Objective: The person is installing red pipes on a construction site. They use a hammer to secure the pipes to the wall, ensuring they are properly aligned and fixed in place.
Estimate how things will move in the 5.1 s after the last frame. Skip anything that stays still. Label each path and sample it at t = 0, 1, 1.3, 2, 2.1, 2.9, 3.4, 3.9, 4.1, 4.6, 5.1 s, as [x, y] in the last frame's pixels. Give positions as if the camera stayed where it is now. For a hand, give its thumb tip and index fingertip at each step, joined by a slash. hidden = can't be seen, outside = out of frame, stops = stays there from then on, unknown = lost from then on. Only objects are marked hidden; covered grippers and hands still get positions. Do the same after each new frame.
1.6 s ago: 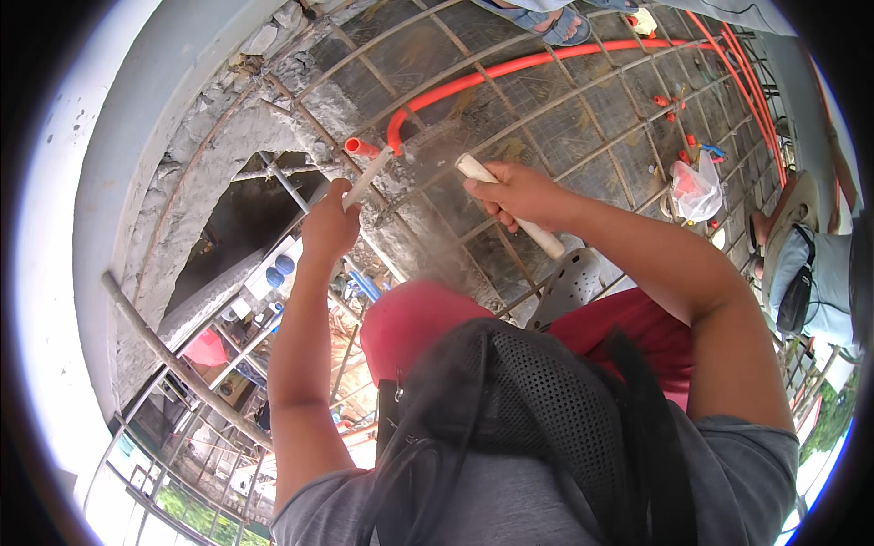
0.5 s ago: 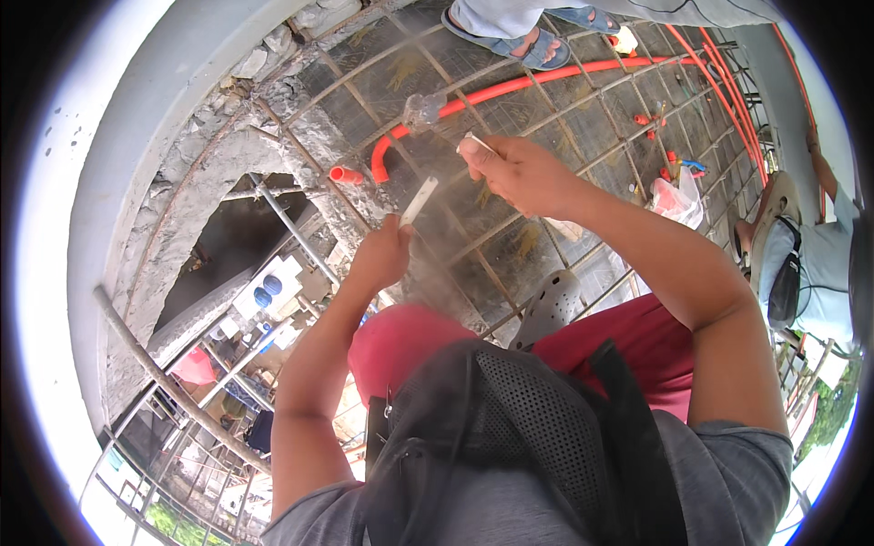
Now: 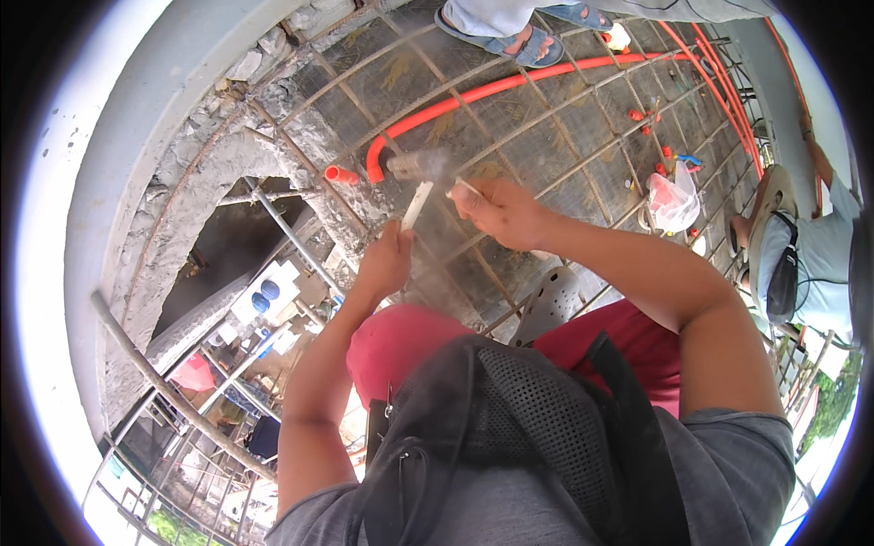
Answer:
hammer with white handle: [460, 188] [473, 159] [449, 153] [452, 180] [457, 186] [434, 179] [409, 177] [398, 144] [390, 192] [381, 208] [433, 169]
thin white-sleeved chisel: [415, 207] [415, 204] [415, 207] [419, 203] [419, 204] [346, 206] [350, 190] [352, 186] [354, 187] [348, 193] [355, 185]
left hand: [409, 234]/[399, 231] [412, 230]/[402, 234] [411, 231]/[405, 239] [414, 229]/[403, 233] [413, 231]/[403, 232] [332, 226]/[331, 243] [339, 206]/[329, 221] [340, 198]/[327, 210] [343, 198]/[329, 207] stops
right hand: [457, 187]/[471, 215] [468, 154]/[487, 189] [445, 151]/[467, 191] [449, 177]/[469, 206] [450, 183]/[473, 208] [431, 168]/[448, 211] [408, 174]/[414, 208] [402, 151]/[394, 174] [384, 192]/[394, 220] [371, 206]/[378, 236] [440, 192]/[436, 231]

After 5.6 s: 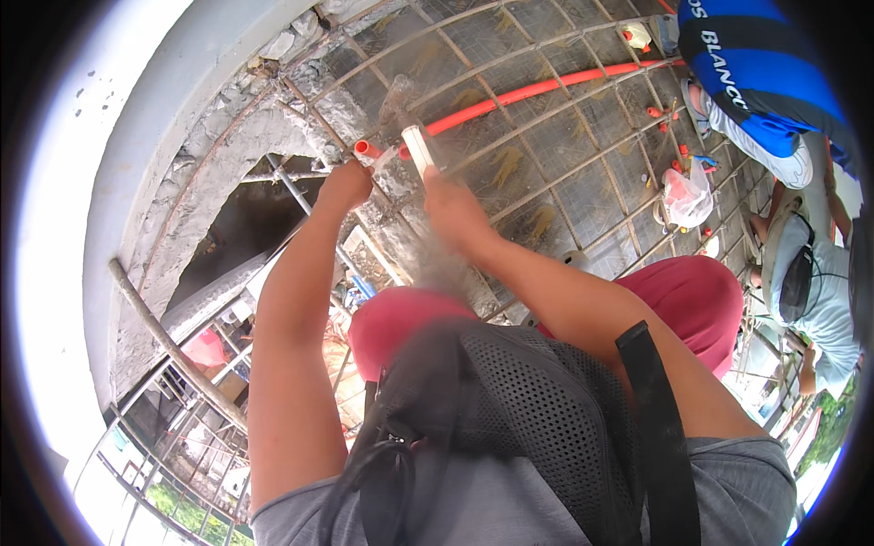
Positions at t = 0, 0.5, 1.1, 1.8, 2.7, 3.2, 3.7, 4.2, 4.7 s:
hammer with white handle: [418, 147] [457, 155] [466, 150] [444, 152] [426, 144] [429, 148] [428, 124] [446, 111] [433, 131]
thin white-sleeved chisel: [382, 162] [392, 145] [437, 153] [407, 164] [368, 175] [370, 172] stops
left hand: [370, 168]/[355, 175] [386, 163]/[384, 187] [440, 157]/[438, 173] [379, 182]/[390, 185] [348, 194]/[348, 192] [347, 191]/[342, 194] [346, 188]/[341, 196] stops
right hand: [431, 166]/[426, 202] [464, 174]/[460, 217] [475, 167]/[465, 206] [454, 172]/[446, 214] [439, 160]/[433, 204] [437, 167]/[428, 208] [437, 150]/[429, 190] [453, 138]/[444, 177] [438, 162]/[430, 199]

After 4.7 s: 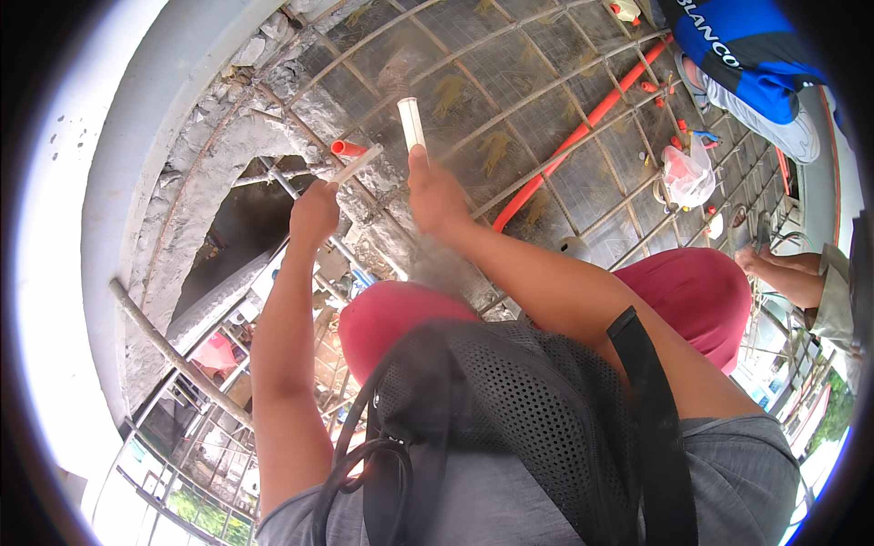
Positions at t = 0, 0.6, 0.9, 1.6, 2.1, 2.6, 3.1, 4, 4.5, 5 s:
hammer with white handle: [411, 123] [413, 143] [394, 130] [406, 162] [425, 140] outside hidden outside [423, 107] [398, 125]
thin white-sleeved chisel: [355, 167] [356, 165] [354, 166] [355, 166] [353, 168] hidden hidden [280, 151] [359, 174] [355, 166]
left hand: [332, 183]/[325, 195] [334, 181]/[325, 192] [331, 178]/[324, 191] [334, 179]/[323, 188] [333, 198]/[338, 207] unknown
right hand: [418, 156]/[414, 193] [414, 155]/[407, 194] [407, 157]/[405, 196] [409, 176]/[407, 212] [427, 160]/[435, 199] outside/[339, 44] unknown

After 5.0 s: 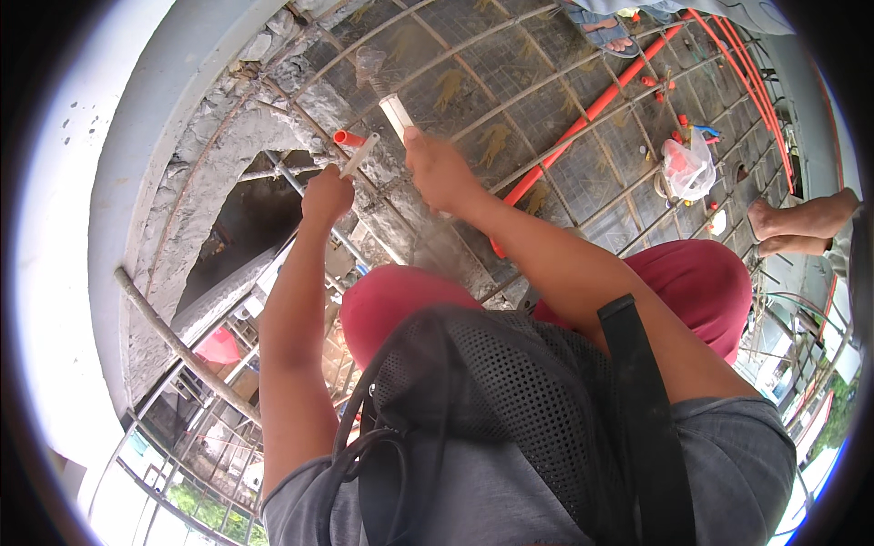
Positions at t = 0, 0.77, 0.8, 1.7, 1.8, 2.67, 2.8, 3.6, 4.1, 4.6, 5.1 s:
hammer with white handle: [397, 115] [388, 142] [389, 137] [398, 153] [398, 147] [416, 134] [415, 139] [317, 189] [314, 187] [297, 192] [310, 187]
thin white-sleeved chisel: [358, 157] [359, 160] [360, 159] [358, 158] [360, 155] [330, 205] [338, 208] [361, 183] [363, 180] stops
left hand: [348, 178]/[337, 179] [349, 178]/[337, 175] [349, 178]/[337, 175] [345, 173]/[335, 171] [345, 173]/[334, 170] [330, 232]/[335, 240] [342, 235]/[354, 236] [369, 201]/[374, 204] stops
right hand: [410, 130]/[413, 166] [395, 147]/[397, 185] [396, 145]/[399, 183] [404, 157]/[400, 192] [406, 148]/[397, 184] [426, 136]/[445, 175] [428, 144]/[455, 177] [329, 192]/[363, 183] [320, 181]/[350, 169] [302, 181]/[331, 170] [310, 181]/[341, 169]

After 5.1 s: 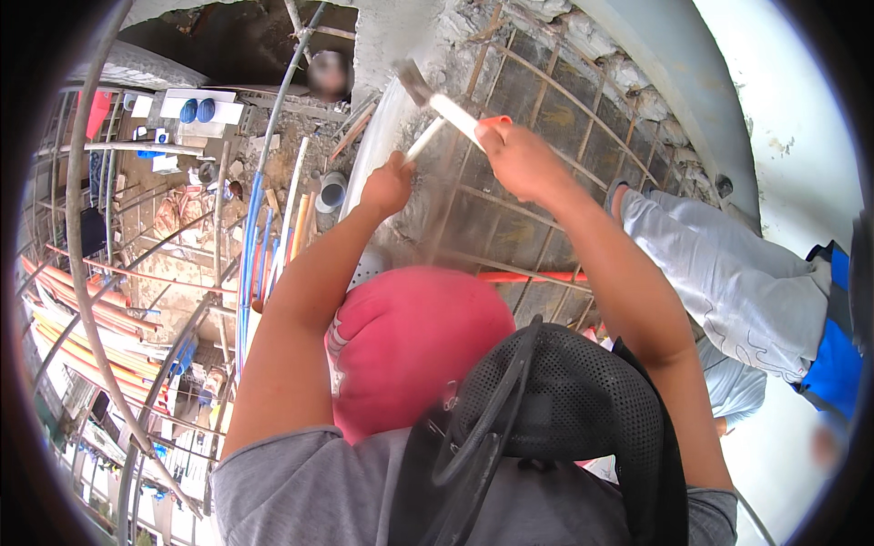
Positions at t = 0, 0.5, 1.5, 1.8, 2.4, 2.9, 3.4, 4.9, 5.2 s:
hammer with white handle: [455, 116] [455, 104] [437, 76] [449, 134] [456, 119] [442, 109] [463, 133] [436, 112] [453, 110]
right hand: [478, 120]/[485, 141] [487, 122]/[489, 144] [474, 111]/[473, 124] [471, 138]/[476, 161] [479, 127]/[485, 150] [464, 118]/[472, 142] [482, 137]/[486, 162] [461, 119]/[471, 135] [480, 126]/[485, 142]

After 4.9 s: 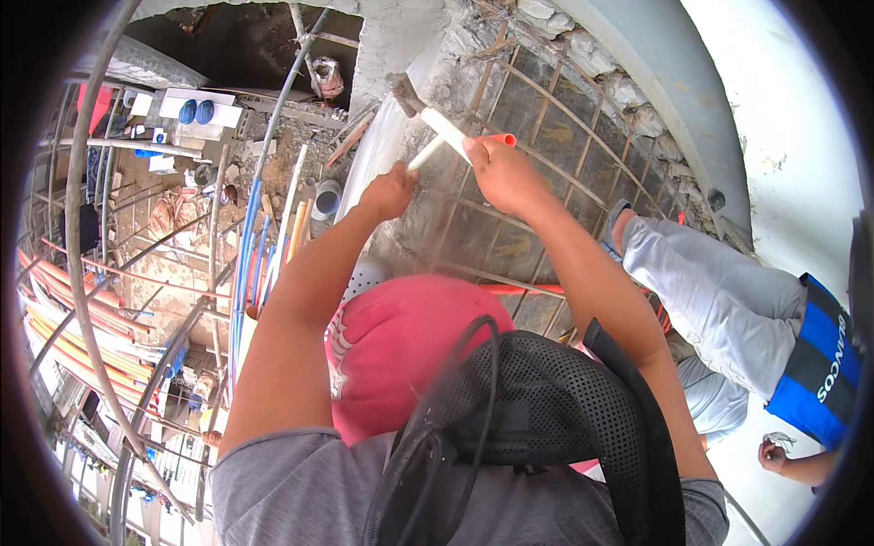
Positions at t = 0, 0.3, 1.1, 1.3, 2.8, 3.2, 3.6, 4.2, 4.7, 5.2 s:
hammer with white handle: [442, 128] [460, 127] [450, 113] [449, 89] [453, 135] [464, 144] [473, 130] [595, 263] [562, 276] [557, 272]
thin white-sleeved chisel: [425, 153] [428, 150] [426, 154] [427, 154] [426, 154] [424, 155] [422, 156] [415, 149] [399, 153] [373, 167]
left hand: [413, 172]/[399, 174] [415, 173]/[402, 176] [413, 175]/[401, 180] [413, 175]/[401, 180] [416, 173]/[403, 176] [413, 174]/[399, 177] [406, 174]/[391, 176] [395, 164]/[381, 179] [378, 168]/[362, 183] [358, 182]/[340, 192]
right hand: [467, 137]/[475, 152] [486, 145]/[489, 159] [471, 132]/[478, 146] [475, 113]/[481, 130] [478, 146]/[486, 158] [484, 154]/[491, 171] [494, 149]/[481, 175] [612, 290]/[582, 302] [578, 303]/[553, 316] [571, 299]/[548, 308]

